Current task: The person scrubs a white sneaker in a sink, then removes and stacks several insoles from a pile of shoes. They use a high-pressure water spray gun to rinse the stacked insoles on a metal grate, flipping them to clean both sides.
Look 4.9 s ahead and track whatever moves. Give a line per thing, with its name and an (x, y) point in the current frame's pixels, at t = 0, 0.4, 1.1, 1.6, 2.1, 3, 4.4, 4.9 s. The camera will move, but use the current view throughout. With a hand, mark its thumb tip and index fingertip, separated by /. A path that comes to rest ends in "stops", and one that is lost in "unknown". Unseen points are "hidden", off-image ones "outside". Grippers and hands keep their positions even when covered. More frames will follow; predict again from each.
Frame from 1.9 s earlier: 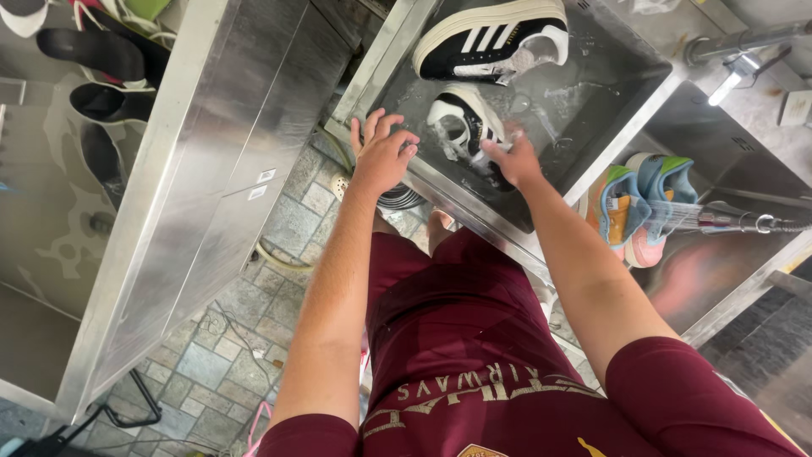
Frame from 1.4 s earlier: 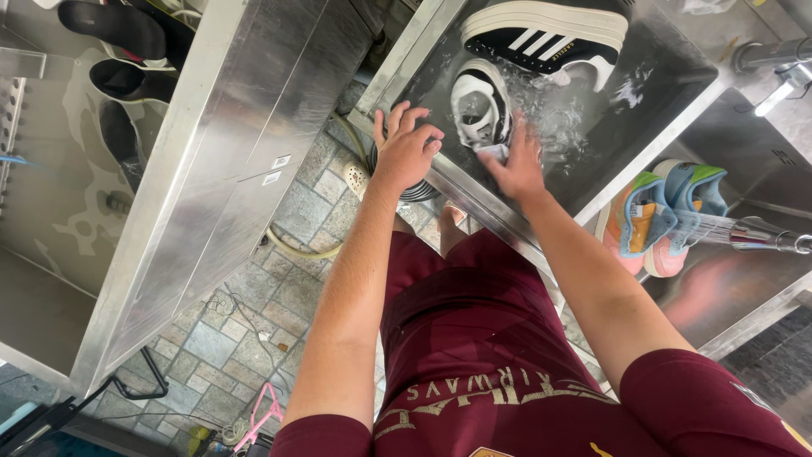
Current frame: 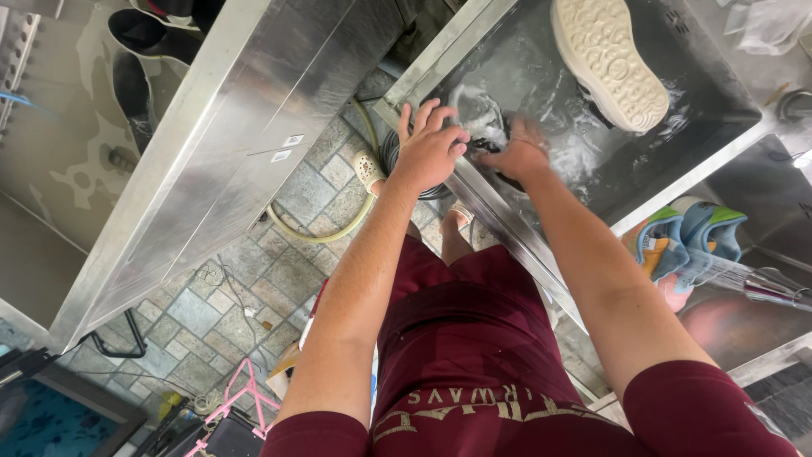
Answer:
black and white striped sneaker: (485, 127) (505, 137) (510, 135) (511, 136) (507, 139) (514, 132) (559, 113) (578, 104)
right hand: (480, 161)/(511, 113) (494, 150)/(519, 122) (510, 155)/(525, 126) (495, 166)/(533, 127) (489, 177)/(505, 130) (509, 168)/(543, 116) (587, 154)/(555, 122) (581, 142)/(547, 101)

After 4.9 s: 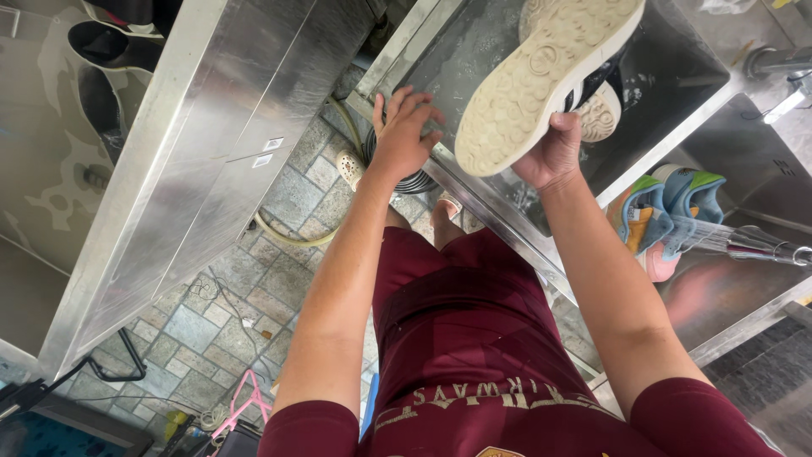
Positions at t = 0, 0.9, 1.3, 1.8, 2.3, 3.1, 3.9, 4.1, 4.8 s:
black and white striped sneaker: (548, 79) (577, 79) (596, 106) (583, 99) (463, 95) (496, 75) (523, 74) stops
black and white striped sneaker: (596, 104) (596, 104) (596, 104) (596, 104) (572, 52) (596, 51) stops
left hand: (438, 136)/(440, 124) (494, 158)/(501, 62) (502, 166)/(545, 86) (486, 172)/(493, 89) (393, 123)/(448, 136) (506, 104)/(460, 65) (488, 307)/(463, 220) outside unknown
right hand: (554, 117)/(518, 79) (582, 141)/(616, 87) (608, 123)/(686, 54) (617, 125)/(686, 58) (585, 101)/(617, 83) (524, 146)/(557, 100) (520, 157)/(544, 99) (529, 151)/(546, 103) (524, 132)/(560, 100)

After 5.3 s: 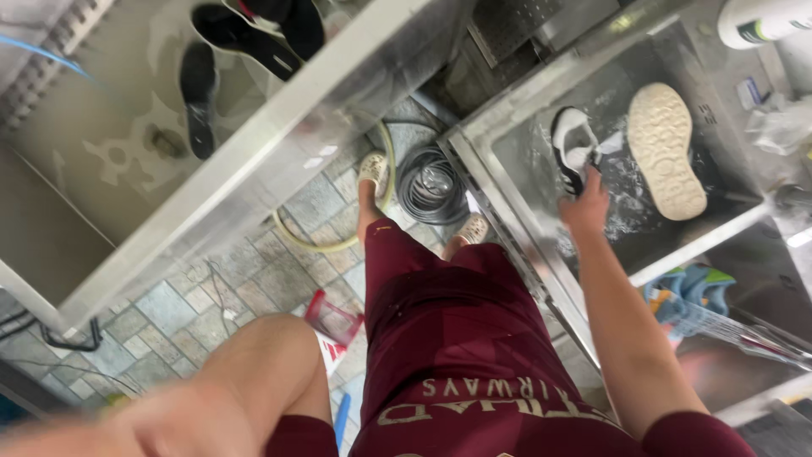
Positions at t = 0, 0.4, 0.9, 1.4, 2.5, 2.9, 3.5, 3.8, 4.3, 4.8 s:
black and white striped sneaker: (575, 152) (513, 133) stops
stack of insoles: (241, 41) (241, 41) (241, 41) (235, 23) outside outside outside outside outside outside
left hand: outside (168, 38)/(140, 27) (161, 73)/(148, 75) (221, 26)/(229, 38) outside outside (200, 68)/(209, 63) outside outside outside
right hand: (561, 198)/(590, 169) (562, 182)/(581, 174) (487, 126)/(501, 114) outside outside outside outside outside outside outside

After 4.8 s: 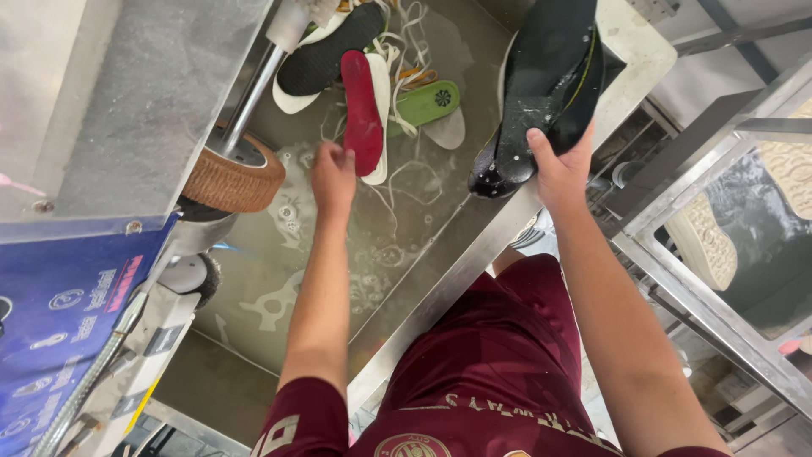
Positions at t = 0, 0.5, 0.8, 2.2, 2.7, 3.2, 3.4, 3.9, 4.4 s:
stack of insoles: (546, 95) (469, 123) (447, 130) (559, 112) (495, 95) (552, 107) (542, 113) (549, 108) (461, 158)
red and white insole pair: (365, 114) (376, 127) (381, 131) hidden hidden hidden hidden hidden hidden
green insole with black logo: (425, 103) (425, 103) (425, 103) (453, 95) hidden hidden hidden hidden hidden
white insole: (292, 99) (292, 99) (292, 99) (292, 99) (292, 99) (332, 54) (357, 79) (329, 194) (402, 182)
red insole with black underside: (330, 51) (330, 51) (330, 51) (330, 51) (330, 51) (343, 64) (352, 77) (313, 158) (386, 144)
left hand: (356, 160)/(342, 156) (371, 153)/(365, 155) (379, 158)/(367, 154) (457, 92)/(447, 76) (457, 70)/(466, 52) (340, 116)/(302, 67) (340, 131)/(329, 107) (332, 200)/(320, 193) (392, 204)/(377, 156)
right hand: (533, 134)/(575, 96) (483, 147)/(464, 141) (459, 156)/(444, 150) (550, 164)/(534, 127) (500, 153)/(495, 109) (546, 154)/(544, 119) (546, 152)/(537, 119) (554, 137)/(533, 114) (480, 191)/(452, 173)

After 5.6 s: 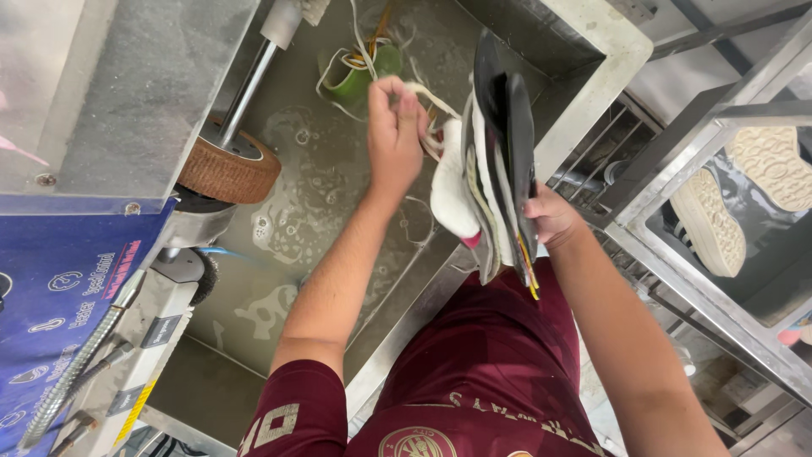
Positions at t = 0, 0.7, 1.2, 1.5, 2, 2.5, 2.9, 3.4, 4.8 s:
stack of insoles: (497, 165) (614, 130) (618, 97) (611, 108) (626, 108) (647, 129) (584, 135) (549, 126) (457, 144)
white insole: (452, 184) (465, 81) (465, 81) (465, 81) (465, 81) (465, 81) (461, 89) (457, 109) hidden
red insole with black underside: (469, 236) (422, 135) (422, 135) (422, 135) (422, 135) (422, 135) (422, 135) (422, 135) (396, 205)
left hand: (406, 93)/(407, 91) (424, 126)/(430, 98) (400, 188)/(404, 190) (411, 188)/(397, 157) (448, 183)/(447, 186) (433, 136)/(420, 118) (449, 122)/(439, 123) (470, 131)/(451, 125) (418, 156)/(418, 138)
right hand: (529, 208)/(491, 180) (615, 172)/(569, 134) (619, 126)/(596, 102) (647, 124)/(598, 94) (680, 118)/(626, 79) (665, 146)/(627, 122) (588, 163)/(570, 143) (556, 146)/(538, 129) (482, 169)/(458, 151)

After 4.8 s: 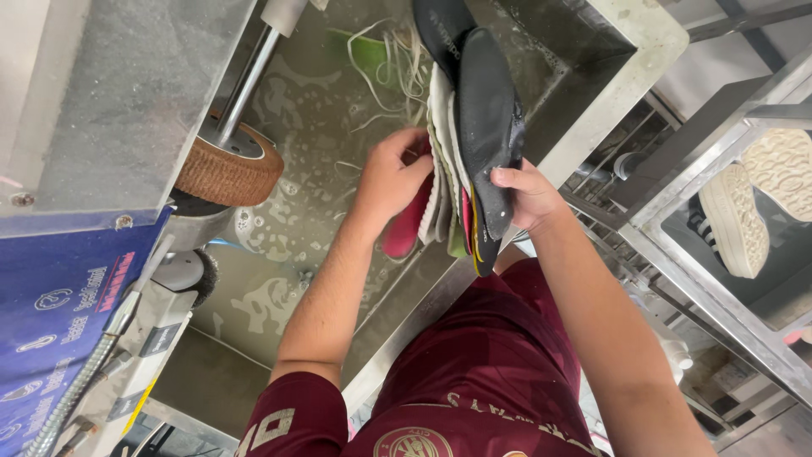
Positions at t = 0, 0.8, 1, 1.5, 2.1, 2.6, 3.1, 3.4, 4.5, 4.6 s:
stack of insoles: (472, 146) (483, 141) (488, 140) (545, 139) (562, 142) (497, 162) (606, 158) (626, 155) (599, 158) (601, 158)
red insole with black underside: (409, 216) (440, 130) (445, 137) hidden hidden hidden hidden hidden hidden hidden
green insole: (365, 53) (365, 53) (365, 53) (365, 53) (366, 122) (412, 176) (554, 133) (563, 145) (546, 150) (545, 148)
bunch of white and orange shoelaces: (400, 76) (400, 76) (400, 76) (400, 76) (400, 76) (400, 76) (400, 76) (453, 90) (397, 177) (371, 197)
left hand: (430, 158)/(430, 138) (443, 159)/(459, 152) (438, 175)/(460, 141) (350, 58)/(349, 15) (343, 141)/(336, 133) (395, 174)/(396, 162) (411, 63)/(382, 36) (451, 67)/(412, 18) (376, 208)/(371, 192) (367, 235)/(354, 215)
right hand: (498, 175)/(471, 152) (512, 165)/(482, 152) (513, 169)/(481, 154) (571, 179)/(535, 158) (584, 180)/(533, 155) (526, 199)/(485, 186) (623, 189)/(594, 168) (644, 184)/(616, 164) (619, 183)/(593, 157) (619, 183)/(591, 156)

